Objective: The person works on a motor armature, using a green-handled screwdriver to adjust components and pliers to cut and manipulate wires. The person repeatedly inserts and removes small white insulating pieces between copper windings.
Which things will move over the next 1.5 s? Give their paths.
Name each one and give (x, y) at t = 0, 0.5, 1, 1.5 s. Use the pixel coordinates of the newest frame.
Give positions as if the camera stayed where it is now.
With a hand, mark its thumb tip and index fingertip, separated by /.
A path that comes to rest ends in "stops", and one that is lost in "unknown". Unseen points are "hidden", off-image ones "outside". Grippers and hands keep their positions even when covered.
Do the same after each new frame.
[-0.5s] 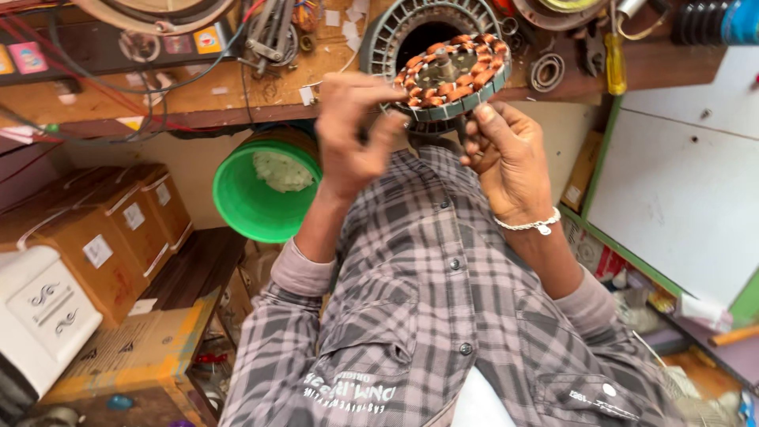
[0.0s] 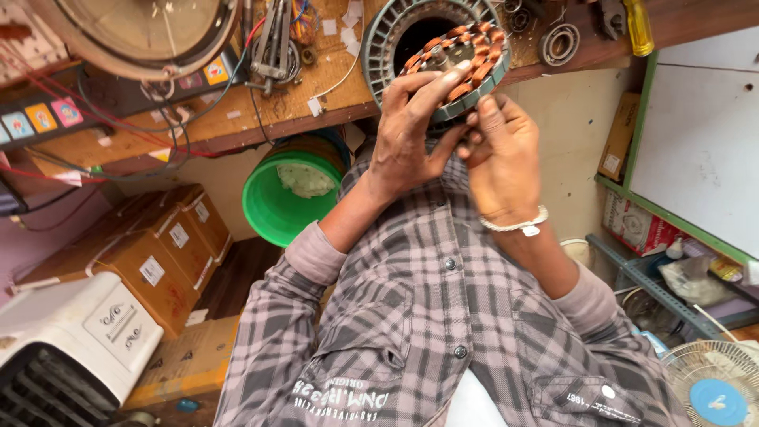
copper-wound motor armature: (455, 69) (467, 72) (458, 80) (419, 95)
small white insulating piece: hidden (496, 113) outside (524, 19)
left hand: (462, 127)/(450, 76) (462, 122)/(457, 81) (474, 125)/(472, 67) (393, 169)/(349, 121)
right hand: (488, 98)/(478, 105) (500, 125)/(487, 121) outside/(546, 1) (491, 72)/(469, 43)

